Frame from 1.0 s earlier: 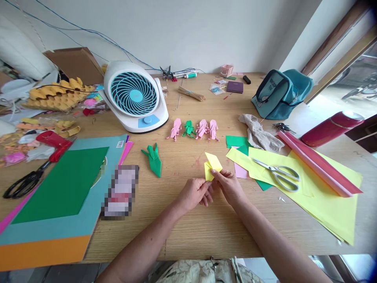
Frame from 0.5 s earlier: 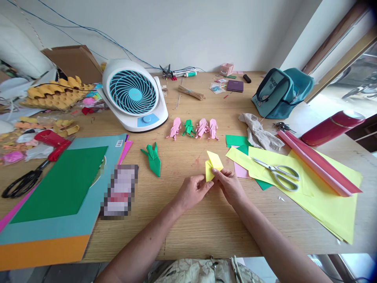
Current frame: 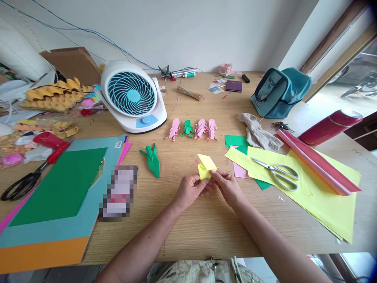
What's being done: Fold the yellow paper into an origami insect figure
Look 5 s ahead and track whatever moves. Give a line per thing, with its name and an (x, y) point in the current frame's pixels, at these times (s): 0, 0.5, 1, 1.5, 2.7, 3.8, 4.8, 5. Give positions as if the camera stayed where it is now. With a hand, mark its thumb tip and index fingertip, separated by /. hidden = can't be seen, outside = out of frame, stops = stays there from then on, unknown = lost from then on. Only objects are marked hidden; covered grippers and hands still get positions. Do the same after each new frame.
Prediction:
folded yellow origami paper: (206, 167) (203, 172) (204, 176) (204, 180) (203, 177) (206, 175) (202, 177) (200, 176)
left hand: (212, 179)/(211, 187) (201, 175)/(203, 170) (199, 181)/(206, 179) (200, 177)/(209, 173) (207, 178)/(202, 183) (208, 177)/(205, 181) (205, 175)/(203, 177) (203, 172)/(203, 172)
right hand: (211, 170)/(213, 183) (208, 174)/(211, 183) (207, 179)/(204, 169) (212, 175)/(213, 177) (207, 176)/(212, 178) (208, 175)/(214, 179) (213, 171)/(212, 175) (217, 171)/(211, 166)

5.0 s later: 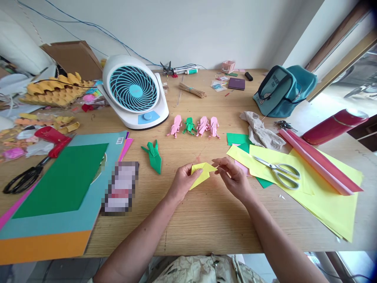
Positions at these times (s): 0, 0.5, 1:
left hand: (205, 169)/(205, 169) (207, 172)/(204, 177) (208, 174)/(207, 179)
right hand: (219, 168)/(213, 163) (214, 177)/(207, 175) (214, 176)/(214, 177)

